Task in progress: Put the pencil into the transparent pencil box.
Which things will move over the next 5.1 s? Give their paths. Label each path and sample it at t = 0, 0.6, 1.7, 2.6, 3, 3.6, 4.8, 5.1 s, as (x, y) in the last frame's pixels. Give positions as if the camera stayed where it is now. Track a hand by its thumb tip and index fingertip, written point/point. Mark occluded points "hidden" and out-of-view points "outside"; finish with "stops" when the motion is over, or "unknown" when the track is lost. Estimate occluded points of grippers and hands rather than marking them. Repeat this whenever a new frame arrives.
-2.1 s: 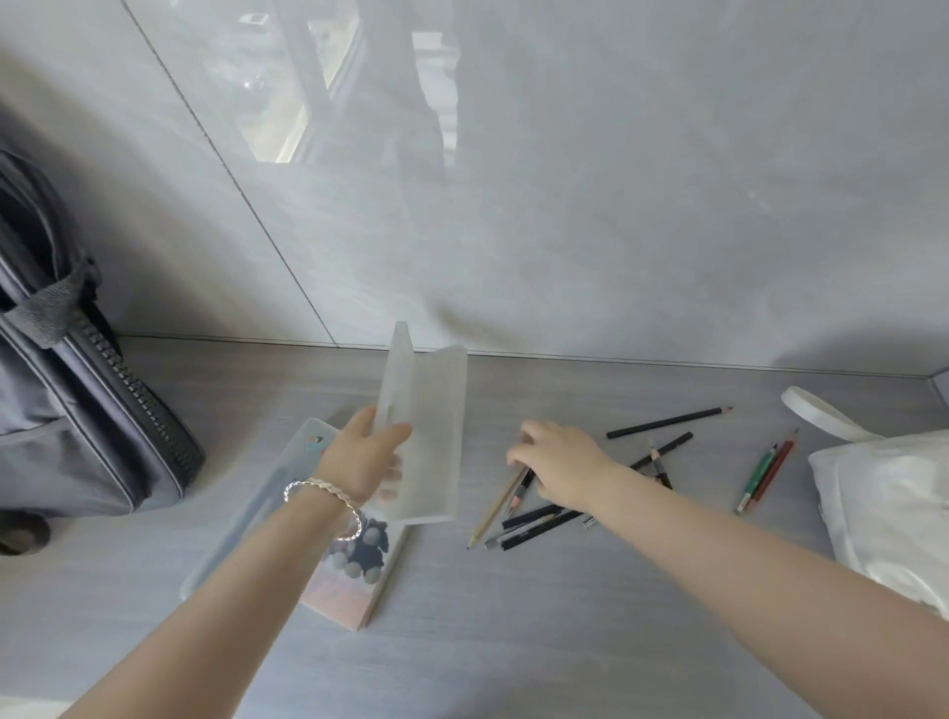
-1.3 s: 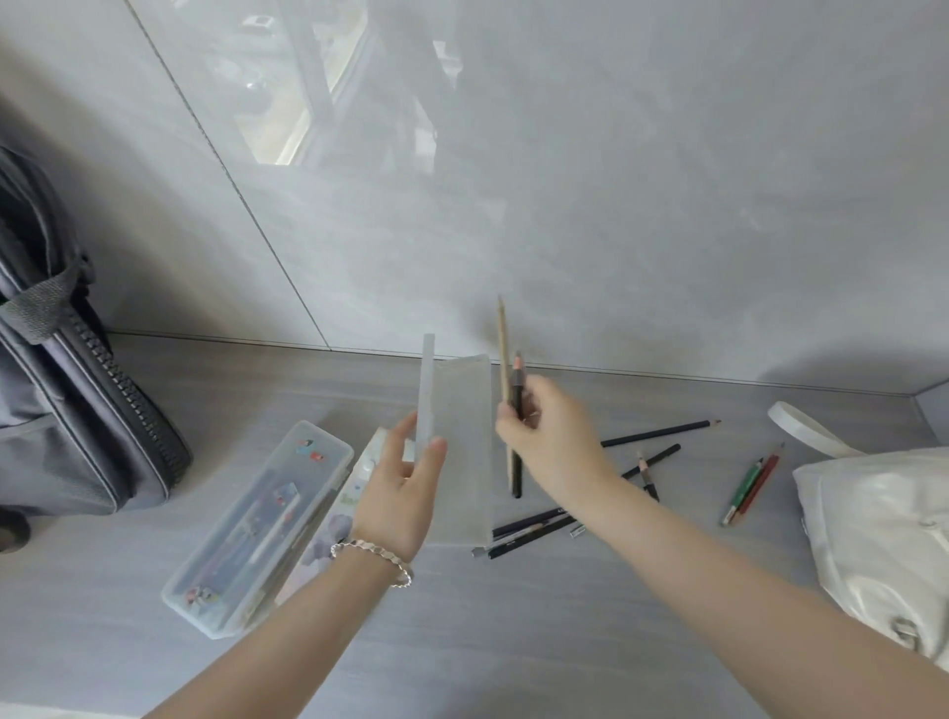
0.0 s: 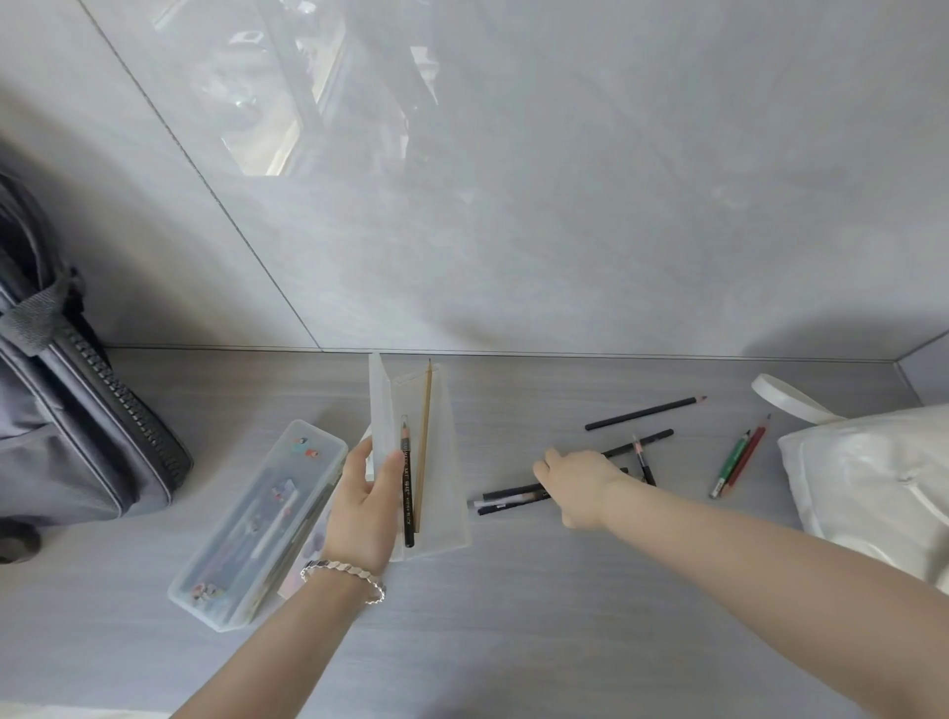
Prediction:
frosted transparent pencil box: (420, 458) (434, 469) (477, 483) (474, 465) (490, 490) (479, 477) (492, 476) (477, 476)
tan wooden pencil: (424, 446) (437, 458) (476, 473) (481, 443) (490, 499) (491, 484) (502, 488) (493, 482)
short black pencil: (408, 483) (419, 496) (457, 502) (459, 494) (459, 500) (460, 509) (468, 512) (455, 507)
long black pencil: (537, 497) (559, 476) (456, 526) (458, 592) (472, 539) (483, 486) (495, 482) (484, 481)
long black pencil: (531, 488) (560, 491) (544, 409) (491, 458) (506, 495) (501, 483) (514, 484) (504, 479)
short black pencil with reddish tip: (638, 443) (638, 443) (638, 443) (638, 443) (638, 443) (638, 443) (486, 497) (473, 506)
green pencil with silver end: hidden hidden hidden (638, 502) (638, 502) (638, 502) (527, 448) (496, 455)
left hand: (393, 447)/(386, 427) (410, 455)/(404, 438) (455, 467)/(449, 444) (454, 453)/(451, 433) (471, 461)/(463, 442) (460, 458)/(456, 443) (472, 457)/(463, 440) (458, 450)/(455, 439)
right hand: (569, 498)/(551, 469) (586, 482)/(574, 462) (524, 413)/(519, 418) (449, 533)/(450, 472) (455, 538)/(473, 440) (492, 490)/(496, 432) (482, 451)/(494, 437) (483, 454)/(469, 445)

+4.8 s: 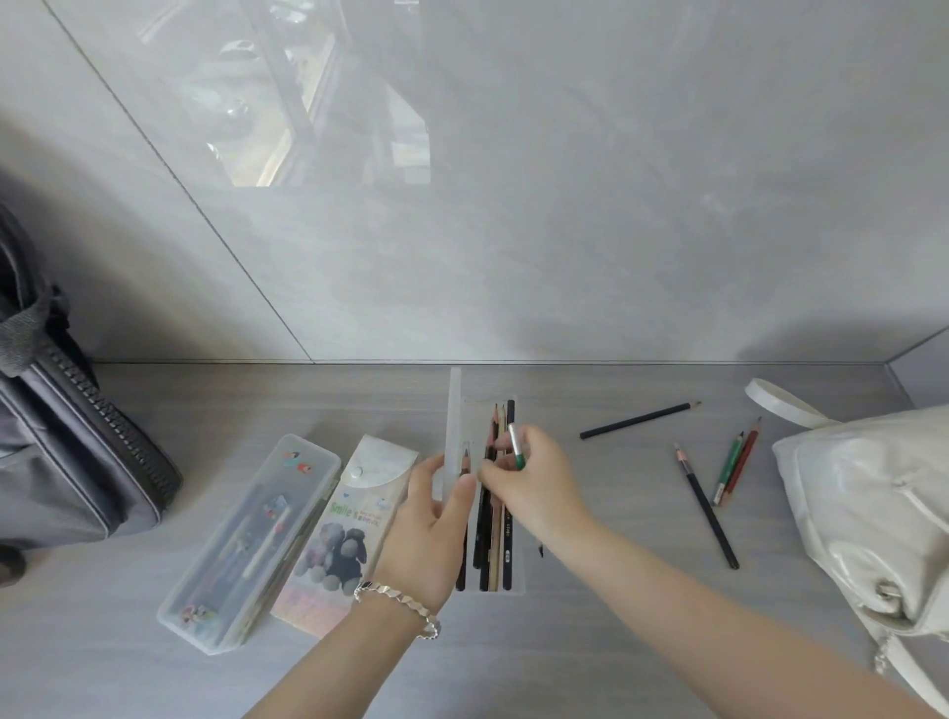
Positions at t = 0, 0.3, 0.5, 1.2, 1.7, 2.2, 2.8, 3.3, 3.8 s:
frosted transparent pencil box: (486, 489) (471, 490) (469, 490) (403, 461) (427, 473) (494, 435) (538, 428) (551, 455) (548, 465)
tan wooden pencil: (497, 501) (488, 496) (490, 476) (421, 465) (442, 478) (511, 443) (553, 439) (566, 462) hidden
short black pencil: (463, 526) (449, 522) (446, 523) (387, 494) (410, 509) (475, 467) (519, 457) (529, 481) hidden
long black pencil: (489, 497) (479, 496) (482, 469) (413, 468) (435, 479) (501, 442) (546, 436) (558, 461) hidden
long black pencil: (509, 497) (498, 492) (499, 493) (432, 460) (454, 473) (522, 439) (564, 436) (578, 462) (580, 474)
short black pencil with reddish tip: (480, 511) (463, 526) (458, 550) (394, 492) (418, 502) (504, 450) (577, 430) (587, 472) hidden
green pencil with silver end: (520, 463) (489, 470) (468, 476) (391, 495) (412, 506) (490, 465) (547, 451) (559, 490) (549, 524)
slim silver pen: (485, 538) (485, 538) (485, 538) (485, 538) (452, 476) hidden hidden hidden hidden
black pencil: (639, 420) (639, 420) (639, 420) (639, 420) (639, 420) (639, 420) (655, 397) (667, 502) (556, 438)
dark pencil with silver collar: (706, 506) (706, 506) (706, 506) (706, 506) (706, 506) (706, 506) (701, 475) (697, 450) (582, 506)
left hand: (466, 471)/(457, 453) (452, 464)/(448, 453) (449, 467)/(447, 451) (381, 451)/(370, 433) (407, 462)/(397, 443) (478, 420)/(467, 405) (522, 409)/(512, 393) (536, 433)/(524, 416) (533, 449)/(519, 427)
right hand: (476, 464)/(488, 449) (477, 468)/(463, 458) (466, 530)/(432, 529) (497, 483)/(501, 459) (460, 483)/(469, 456) (584, 413)/(589, 405) (642, 423)/(654, 405) (643, 462)/(648, 435) (538, 454)/(552, 401)

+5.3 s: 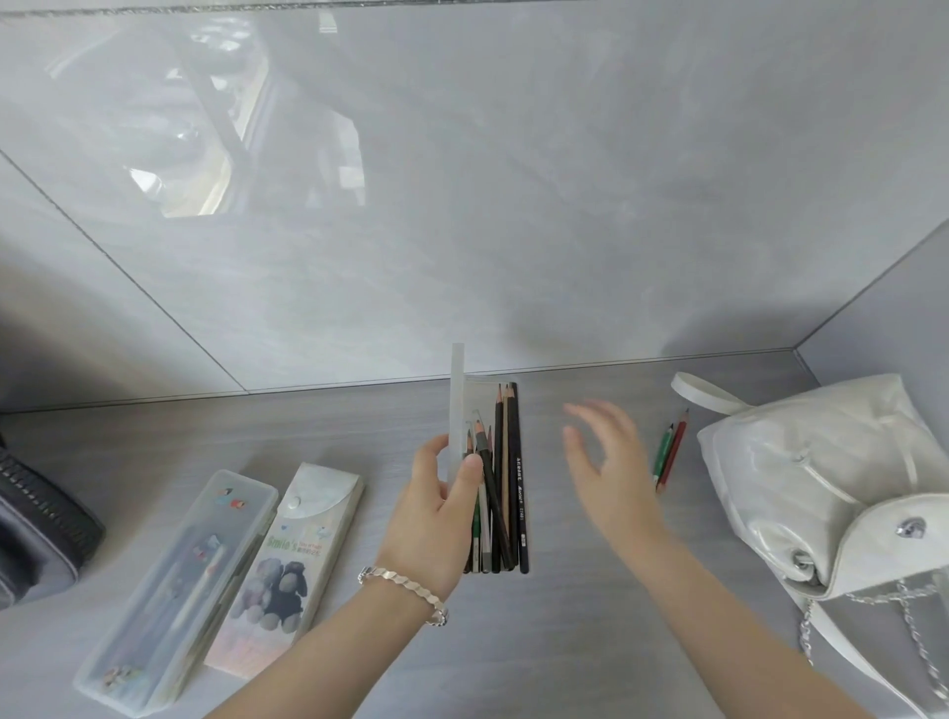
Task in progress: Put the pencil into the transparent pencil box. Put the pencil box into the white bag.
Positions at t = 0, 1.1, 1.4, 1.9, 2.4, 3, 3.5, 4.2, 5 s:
frosted transparent pencil box: (489, 471) (500, 467) (488, 474) (463, 473) (443, 455) (438, 448) (437, 458) (296, 509) (273, 538)
tan wooden pencil: (507, 467) hidden hidden hidden (460, 429) (460, 436) hidden hidden hidden
long black pencil: (519, 477) (529, 470) (518, 477) (497, 459) (480, 435) (475, 440) hidden hidden hidden
green pencil with silver end: (476, 519) (491, 512) (480, 518) (463, 511) (446, 493) (435, 488) hidden hidden hidden
dark pencil with silver collar: (494, 494) (509, 476) (482, 493) (448, 497) (431, 475) (424, 475) hidden hidden hidden
pair of green and red pencils: (667, 452) (523, 466) (512, 482) (492, 469) (463, 456) (458, 459) hidden hidden hidden
left hand: (471, 451)/(459, 433) (482, 451)/(472, 432) (467, 456)/(457, 438) (447, 454)/(447, 440) (420, 437)/(418, 426) (415, 421)/(409, 417) (463, 520)/(417, 475) (324, 581)/(294, 528) (630, 503)/(617, 483)
right hand: (566, 432)/(562, 410) (498, 455)/(499, 444) (494, 447)/(507, 466) (473, 462)/(482, 425) (455, 535)/(464, 472) (470, 525)/(461, 479) (456, 451)/(439, 482) (425, 525)/(413, 533) (795, 490)/(752, 474)

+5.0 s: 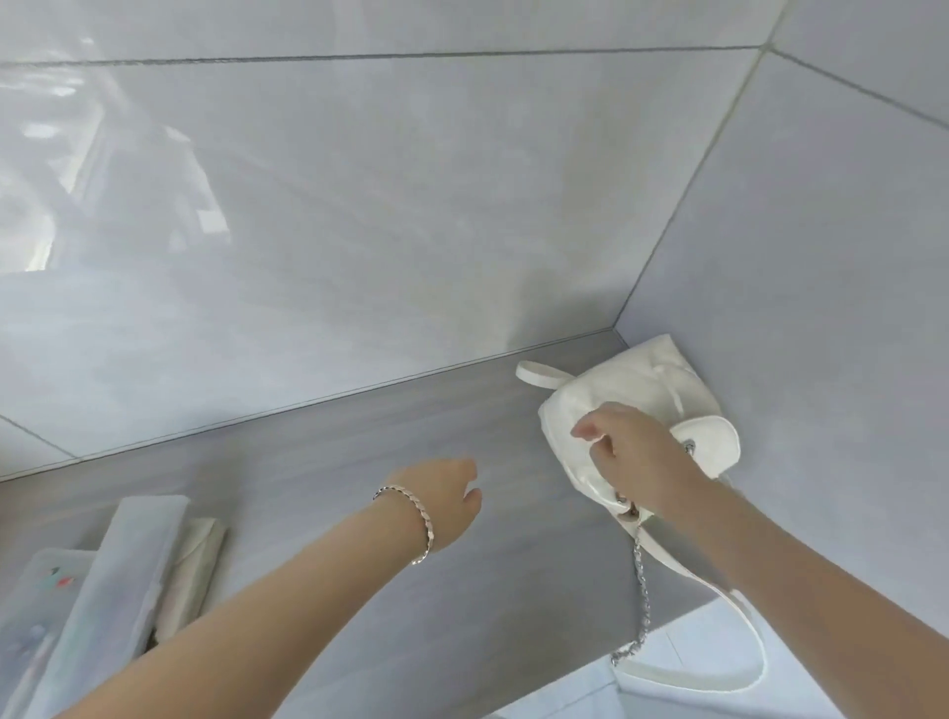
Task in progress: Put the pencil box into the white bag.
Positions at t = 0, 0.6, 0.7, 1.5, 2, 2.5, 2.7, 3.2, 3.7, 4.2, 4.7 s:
white quilted bag: (638, 422) (637, 434) (619, 432) (347, 504) (363, 515) (366, 520) (365, 515) (366, 520) (357, 524) (345, 510) (353, 500)
left hand: (477, 477)/(471, 464) (520, 487)/(519, 484) (514, 480)/(517, 479) (318, 489)/(303, 519) (347, 514)/(340, 544) (353, 516)/(349, 533) (348, 510)/(344, 530) (352, 517)/(344, 543) (335, 615)/(332, 523) (282, 571)/(281, 581) (274, 553)/(280, 538)
right hand: (599, 436)/(571, 431) (684, 459)/(662, 435) (655, 460)/(634, 440) (326, 520)/(340, 486) (364, 540)/(373, 546) (371, 543)/(374, 548) (379, 545)/(368, 539) (374, 554)/(376, 554) (362, 551)/(380, 605) (322, 519)/(369, 503) (309, 330)/(336, 299)

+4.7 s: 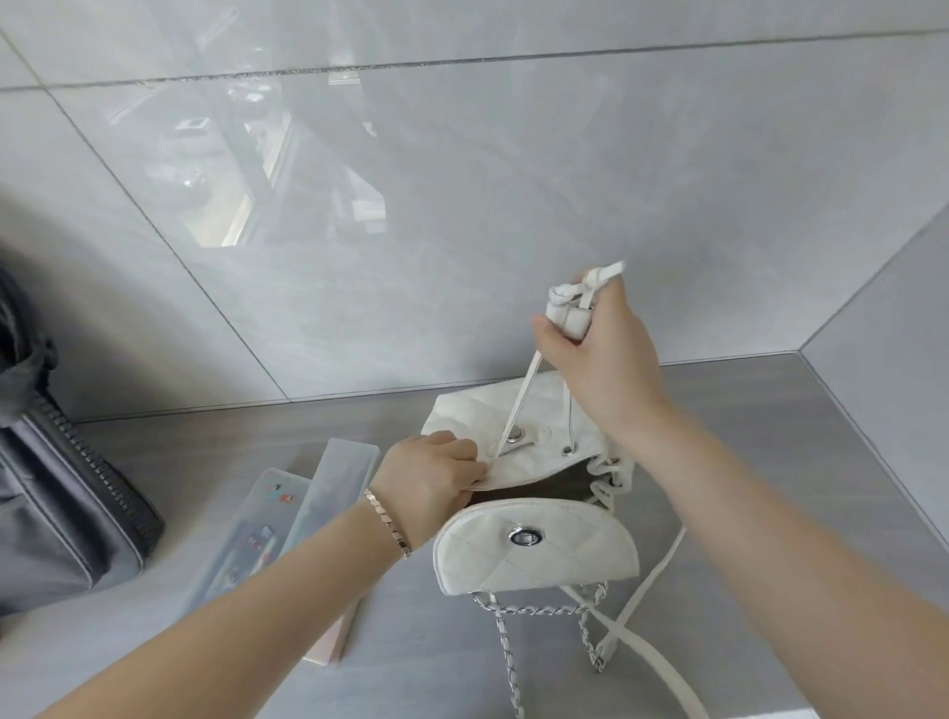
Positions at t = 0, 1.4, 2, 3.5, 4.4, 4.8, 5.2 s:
bluish pencil box with stickers: (245, 546) (245, 546) (240, 574) (487, 449) (513, 466) (519, 466) (494, 470)
white quilted bag: (534, 482) (513, 498) (501, 493) (535, 497) (548, 517) (556, 514) (542, 524)
left hand: (455, 516)/(466, 503) (424, 404)/(426, 419) (285, 568)/(261, 486) (411, 460)/(450, 414) (457, 487)/(472, 417) (474, 474)/(485, 410) (402, 462)/(414, 470)
right hand: (534, 314)/(559, 287) (482, 400)/(473, 371) (480, 415)/(465, 384) (534, 470)/(525, 430) (538, 490)/(549, 426) (539, 496)/(559, 453) (497, 476)/(508, 442)

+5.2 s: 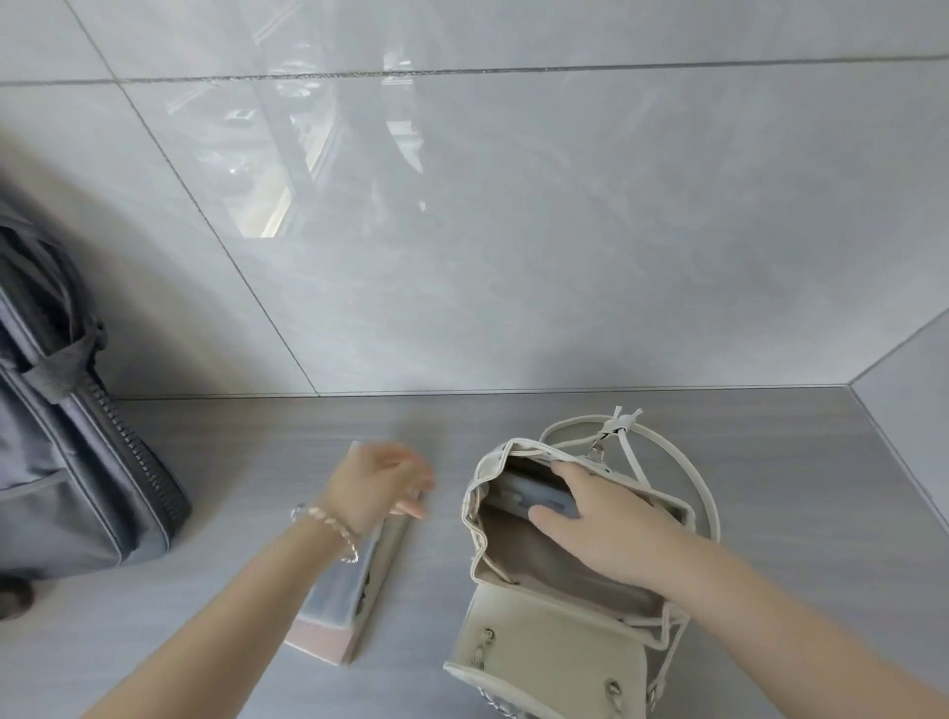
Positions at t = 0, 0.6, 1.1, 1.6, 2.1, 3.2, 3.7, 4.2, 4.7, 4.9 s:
frosted transparent pencil box: (344, 549) (511, 420) (616, 439) (570, 475) hidden (518, 470) (516, 469) hidden hidden hidden
bluish pencil box with stickers: (531, 497) (618, 526) (618, 526) (618, 526) (618, 526) (618, 526) (618, 526) (618, 526) hidden hidden
pastel printed pencil pouch: (360, 586) (360, 586) (360, 586) (360, 586) (360, 586) (360, 586) (359, 543) (454, 467) (519, 496) (522, 504)
white quilted bag: (571, 551) (575, 563) (573, 546) (586, 525) (587, 527) (570, 525) (571, 538) (587, 563) stops
left hand: (429, 472)/(440, 481) (536, 470)/(483, 378) (517, 451)/(549, 435) (482, 458)/(517, 416) (471, 492)/(519, 431) (448, 465)/(504, 439) (390, 571)/(322, 506) (434, 504)/(459, 399) (487, 550)/(536, 455) (490, 546)/(541, 459)
right hand: (525, 495)/(537, 461) (520, 410)/(493, 432) (602, 445)/(592, 419) (596, 478)/(553, 441) (531, 489)/(534, 444) (565, 464)/(564, 466) (539, 458)/(523, 434) (565, 443)/(563, 385) (585, 496)/(592, 481) (590, 506)/(605, 503)

